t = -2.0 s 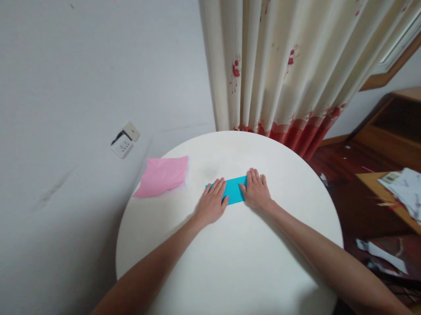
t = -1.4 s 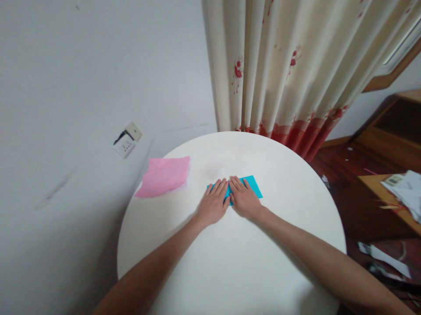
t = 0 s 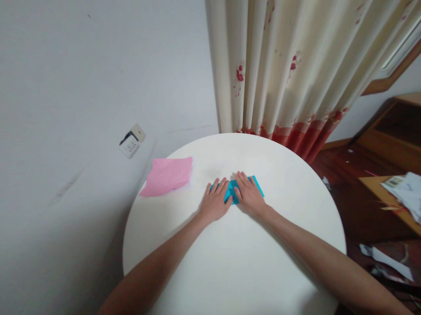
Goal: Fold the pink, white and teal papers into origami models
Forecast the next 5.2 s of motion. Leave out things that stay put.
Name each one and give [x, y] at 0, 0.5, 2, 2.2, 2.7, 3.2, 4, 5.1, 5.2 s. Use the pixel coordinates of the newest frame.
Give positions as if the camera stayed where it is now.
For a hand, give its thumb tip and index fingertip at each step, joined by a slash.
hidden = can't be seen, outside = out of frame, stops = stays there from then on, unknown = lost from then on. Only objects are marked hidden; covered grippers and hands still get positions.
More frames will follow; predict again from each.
left hand: [231, 197]/[229, 181] [231, 197]/[230, 182] [231, 197]/[231, 182] [231, 197]/[230, 182] [231, 197]/[230, 182] [231, 198]/[231, 182] [225, 197]/[215, 183] [234, 201]/[231, 184] [234, 202]/[232, 185]
right hand: [235, 188]/[235, 176] [233, 194]/[229, 181] [233, 193]/[229, 180] [233, 192]/[232, 179] [250, 180]/[254, 170] [233, 194]/[229, 181] [233, 193]/[232, 180] [257, 177]/[256, 168] [251, 179]/[247, 170]

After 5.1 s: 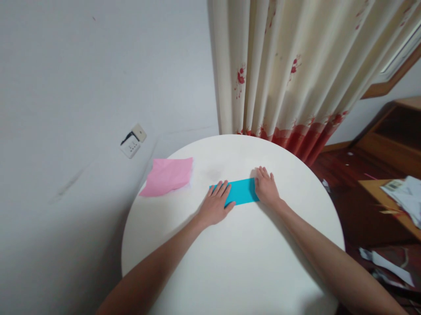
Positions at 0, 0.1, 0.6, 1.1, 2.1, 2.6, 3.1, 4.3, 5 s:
right hand: [257, 178]/[257, 170] [251, 181]/[247, 171] [233, 196]/[231, 183] [232, 196]/[229, 184] [236, 193]/[238, 179] [246, 184]/[247, 173] [233, 196]/[228, 183] [234, 194]/[231, 182] [250, 184]/[255, 174]

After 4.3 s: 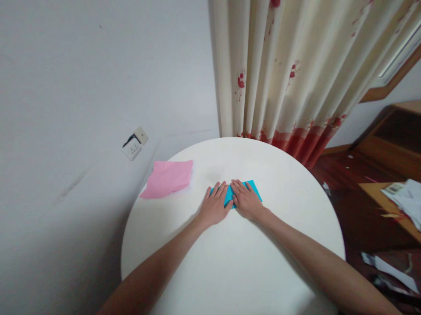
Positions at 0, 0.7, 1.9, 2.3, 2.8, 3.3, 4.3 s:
teal paper sheet: [235, 195] [234, 196] [232, 196] [236, 201] [235, 203] [234, 209] [231, 211]
left hand: [232, 201]/[229, 186] [226, 202]/[211, 187] [228, 205]/[226, 184] [223, 191]/[226, 182] [237, 207]/[235, 191] [233, 215]/[235, 192] [230, 199]/[232, 187]
right hand: [234, 196]/[230, 184] [250, 186]/[255, 176] [235, 207]/[231, 193] [243, 188]/[247, 199] [253, 186]/[253, 182] [236, 197]/[232, 186] [233, 199]/[231, 186]

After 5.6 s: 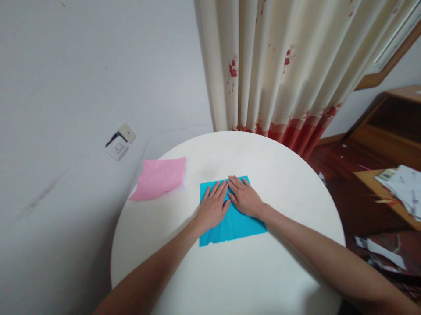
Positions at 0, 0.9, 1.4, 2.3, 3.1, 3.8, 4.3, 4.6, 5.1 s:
right hand: [229, 195]/[227, 181] [230, 196]/[227, 182] [230, 196]/[227, 182] [245, 178]/[247, 172] [239, 185]/[232, 183] [234, 199]/[228, 198] [238, 191]/[236, 176] [233, 199]/[230, 182] [239, 200]/[235, 180]

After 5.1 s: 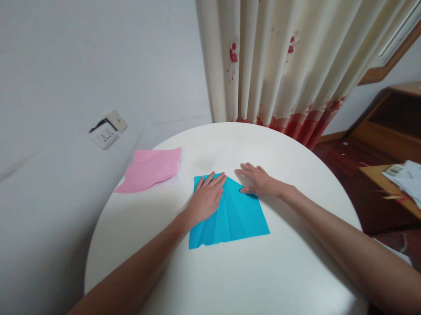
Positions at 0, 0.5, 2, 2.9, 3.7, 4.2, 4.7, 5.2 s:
right hand: [240, 191]/[235, 171] [236, 191]/[227, 178] [245, 165]/[242, 156] unknown

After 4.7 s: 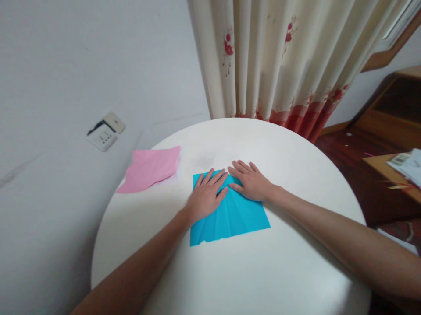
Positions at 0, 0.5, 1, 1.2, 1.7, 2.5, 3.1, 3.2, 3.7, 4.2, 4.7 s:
right hand: [229, 185]/[228, 168] [229, 187]/[228, 168] [233, 179]/[229, 169] [229, 185]/[229, 168] [235, 178]/[229, 169] [233, 179]/[228, 169] [234, 178]/[228, 169] [234, 179]/[229, 169] [228, 189]/[229, 168] [231, 183]/[229, 169] unknown

